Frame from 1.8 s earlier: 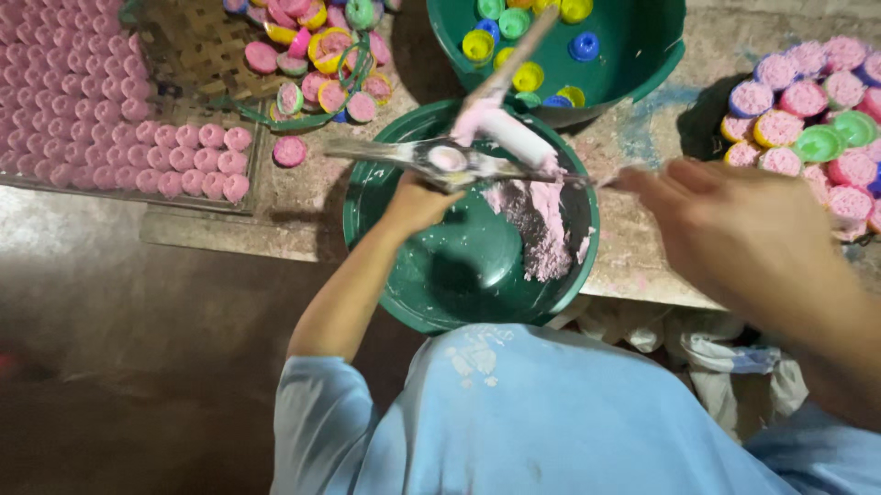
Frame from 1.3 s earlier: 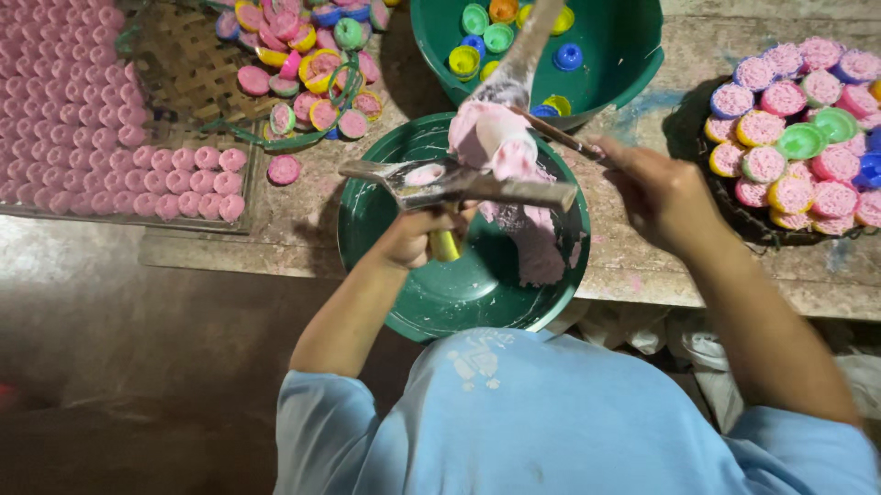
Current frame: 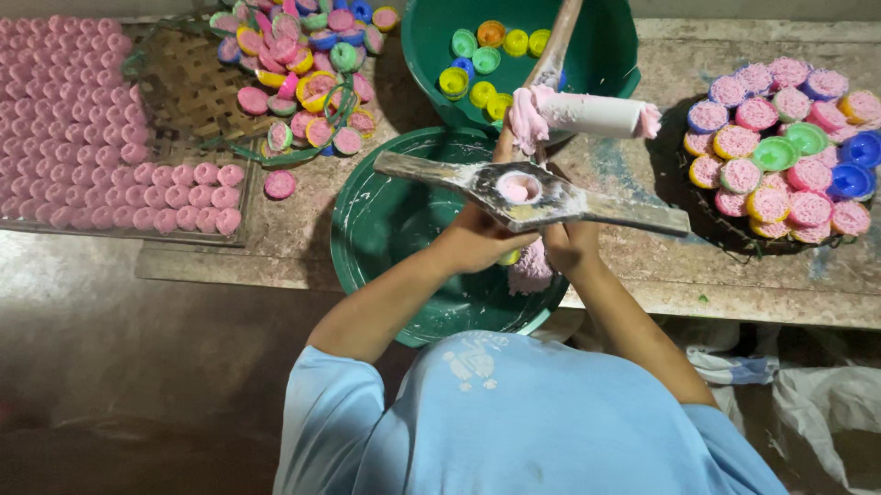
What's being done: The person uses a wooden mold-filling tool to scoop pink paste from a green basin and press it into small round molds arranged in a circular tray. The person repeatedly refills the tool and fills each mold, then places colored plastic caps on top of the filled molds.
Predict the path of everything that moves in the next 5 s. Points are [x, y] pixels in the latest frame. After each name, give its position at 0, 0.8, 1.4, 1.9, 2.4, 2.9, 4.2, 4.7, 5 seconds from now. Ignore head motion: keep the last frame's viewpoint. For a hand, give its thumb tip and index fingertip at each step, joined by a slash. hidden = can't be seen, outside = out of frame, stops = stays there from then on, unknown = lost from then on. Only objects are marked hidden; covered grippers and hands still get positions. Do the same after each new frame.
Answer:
wooden press body with brass barrel: [519, 194] [495, 212] [492, 192] [488, 205] [381, 197] [404, 208] [485, 236] [441, 186] [465, 182]
wooden plunger with white piston: [551, 110] [546, 132] [515, 124] [523, 152] [392, 127] [417, 146] [529, 196] [461, 120] [478, 100]
thin paste spatula: hidden [601, 184] [564, 174] [517, 217] [520, 215] [508, 256] [607, 267] [487, 238] [504, 199]
left hand: [532, 238]/[531, 197] [505, 222]/[507, 130] [516, 214]/[466, 113] [509, 214]/[493, 139] [407, 201]/[390, 177] [437, 204]/[401, 166] [499, 257]/[493, 189] [469, 194]/[438, 129] [484, 191]/[443, 122]
right hand: [549, 210]/[537, 192] [622, 208]/[603, 202] [583, 217]/[583, 186] [550, 230]/[548, 214] [553, 246]/[552, 229] [538, 287]/[537, 272] [528, 277]/[524, 253] [521, 261]/[503, 226] [532, 235]/[525, 207]

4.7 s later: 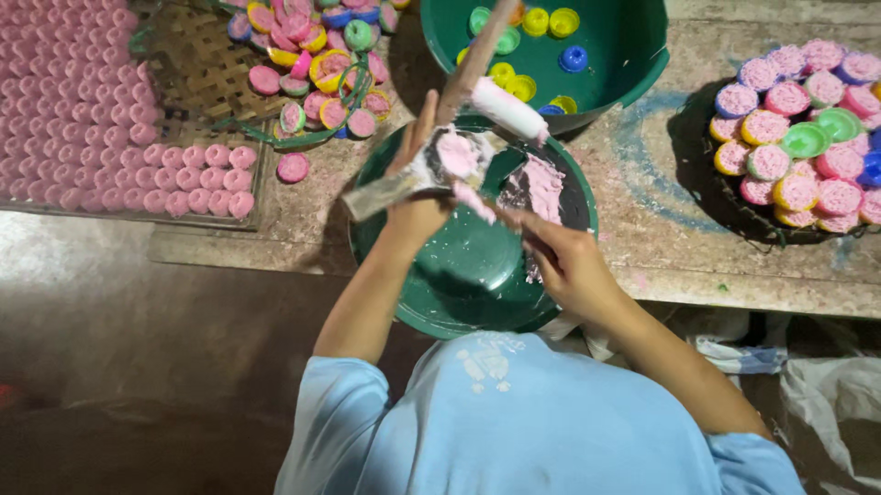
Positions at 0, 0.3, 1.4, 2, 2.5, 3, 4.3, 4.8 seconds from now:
wooden press body with brass barrel: [452, 159] [476, 156] [767, 302] [783, 315] outside outside outside outside
wooden plunger with white piston: [475, 88] [492, 68] outside outside outside outside outside outside
thin paste spatula: [498, 214] [517, 174] [558, 236] stops
round tray of small molds: [803, 138] [803, 138] [803, 138] [803, 138] [803, 138] [786, 139] [774, 144] [767, 147]
left hand: [480, 169]/[450, 97] [495, 167]/[455, 91] [780, 338]/[792, 305] [801, 348]/[819, 317] [686, 232]/[668, 197] [672, 188]/[645, 157] [699, 148]/[742, 131] [700, 159]/[739, 133]
right hand: [533, 239]/[515, 202] [544, 213]/[538, 184] outside outside outside outside outside outside

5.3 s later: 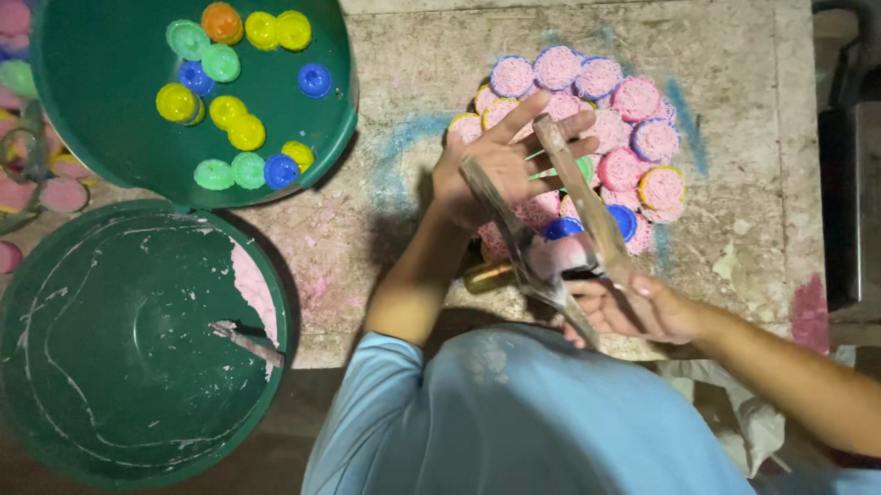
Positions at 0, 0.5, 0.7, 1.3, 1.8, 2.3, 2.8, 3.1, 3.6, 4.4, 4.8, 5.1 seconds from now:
wooden press body with brass barrel: [530, 264] [570, 162] [554, 161] [546, 157] [546, 151] [557, 127] [562, 100] [586, 127] [583, 157] [581, 140] [587, 132] [599, 123]
wooden plunger with white piston: [595, 234] [631, 126] [602, 132] [586, 129] [582, 127] [592, 98] [609, 81] [638, 108] [614, 135] [606, 112] [617, 104] [632, 94]
left hand: [455, 142]/[548, 97] [480, 54]/[510, 32] [467, 52]/[487, 37] [463, 37]/[484, 35] [465, 22]/[489, 28] outside/[496, 3] [504, 132]/[503, 96] [507, 60]/[509, 24] [491, 38]/[516, 63] [498, 14]/[518, 47] [508, 5]/[527, 35] outside/[536, 20]
right hand: [647, 274]/[560, 289] [692, 161]/[658, 186] [655, 164]/[631, 200] [625, 163]/[610, 208] [614, 158]/[603, 196] [626, 143]/[617, 159] [644, 133]/[619, 134] [682, 155]/[634, 197] [663, 156]/[656, 186] [648, 139]/[651, 161] [655, 135]/[663, 158] [664, 124]/[669, 141]

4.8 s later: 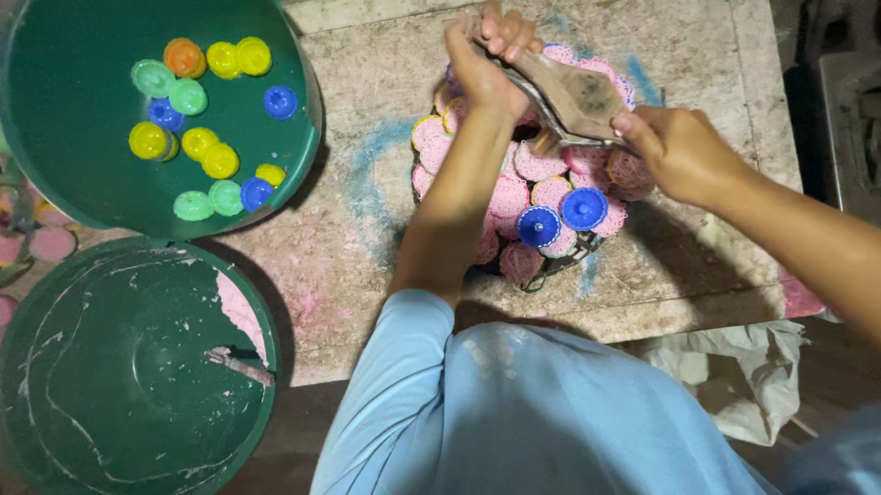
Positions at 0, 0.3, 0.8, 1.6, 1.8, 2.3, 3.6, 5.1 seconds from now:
wooden press body with brass barrel: [557, 127] [569, 117] [599, 65] [473, 473] [476, 458] [479, 363] [103, 369] [169, 343]
wooden plunger with white piston: [584, 96] [597, 85] [635, 37] outside [531, 491] [610, 349] [95, 278] [187, 274]
thin paste spatula: [241, 366] [241, 366] [241, 366] [241, 366] [241, 366] [241, 366] [263, 309] [281, 306]
left hand: [464, 13]/[487, 40] outside/[494, 24] [531, 98]/[514, 66] [483, 439]/[501, 428] [470, 430]/[494, 414] [497, 407]/[522, 398] [144, 354]/[122, 338] [181, 343]/[153, 287]
right hand: [624, 122]/[637, 143] [631, 110]/[641, 126] [665, 79]/[658, 114] outside/[585, 457] outside/[595, 468] [718, 360]/[698, 364] [285, 292]/[281, 272] [320, 306]/[324, 289]

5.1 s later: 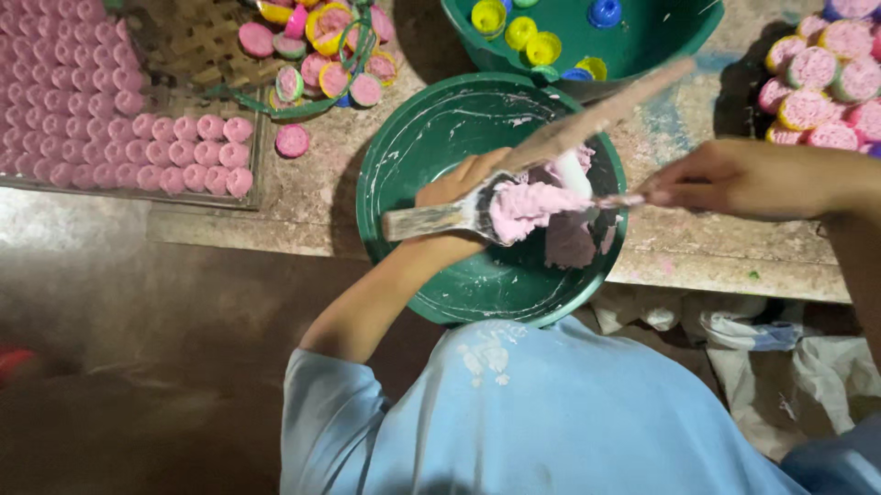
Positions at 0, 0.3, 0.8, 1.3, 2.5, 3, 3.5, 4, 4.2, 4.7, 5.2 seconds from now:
wooden press body with brass barrel: [498, 210] [514, 211] [510, 198] [477, 172] [528, 179] [500, 185] [472, 156] [496, 141] [481, 111] [592, 206] [805, 271]
wooden plunger with white piston: [557, 144] [578, 169] [572, 153] [532, 108] [585, 118] [575, 131] [517, 80] [529, 26] [506, 23] [781, 162] outside
thin paste spatula: [606, 202] [558, 217] [552, 208] [561, 191] [570, 189] [585, 186] [557, 161] [551, 132] [539, 177] [630, 206] [630, 206]
left hand: [515, 212]/[505, 155] [521, 197]/[539, 176] [531, 213]/[530, 158] [515, 175]/[508, 118] [542, 201]/[537, 124] [499, 178]/[524, 149] [489, 159]/[494, 131] [515, 145]/[504, 86] [489, 121]/[449, 48] [581, 236]/[602, 235] [816, 288]/[831, 257]
right hand: [666, 203]/[647, 196] [588, 235]/[557, 202] [589, 227]/[586, 204] [622, 225]/[614, 204] [594, 212]/[585, 192] [688, 206]/[666, 196] [616, 191]/[610, 165] [587, 185]/[579, 154] [563, 208]/[553, 175] [863, 172]/[735, 83] outside

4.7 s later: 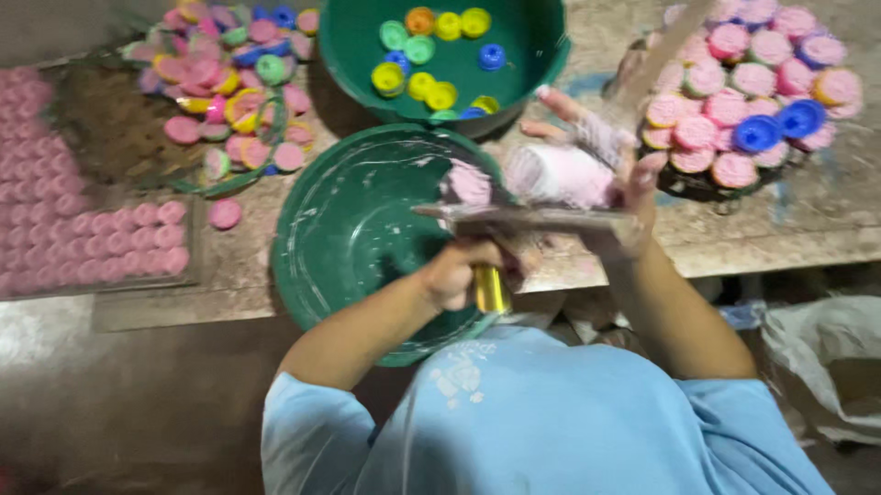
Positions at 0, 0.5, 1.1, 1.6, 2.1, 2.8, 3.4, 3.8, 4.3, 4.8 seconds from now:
wooden press body with brass barrel: [502, 228] [700, 253] [818, 167] [786, 156] [770, 142] [755, 145] [779, 133] [768, 129] [796, 140] [786, 140]
wooden plunger with white piston: [606, 165] outside [879, 167] [852, 141] [813, 129] [795, 126] [824, 114] [814, 117] [845, 117] [828, 122]
left hand: [498, 258]/[519, 253] [713, 267]/[719, 237] [799, 110]/[874, 46] [732, 36]/[755, 48] [709, 38]/[722, 52] [702, 33]/[719, 49] [722, 21]/[741, 35] [707, 111]/[713, 127] [734, 8]/[802, 11] [718, 40]/[739, 67]
right hand: [659, 163]/[558, 107] [847, 283]/outside outside/[804, 238] outside/[856, 234] [854, 160]/[822, 183] [834, 160]/[824, 211] [856, 147]/[848, 179] [864, 148]/[835, 189] outside/[834, 196] [868, 144]/[862, 175]

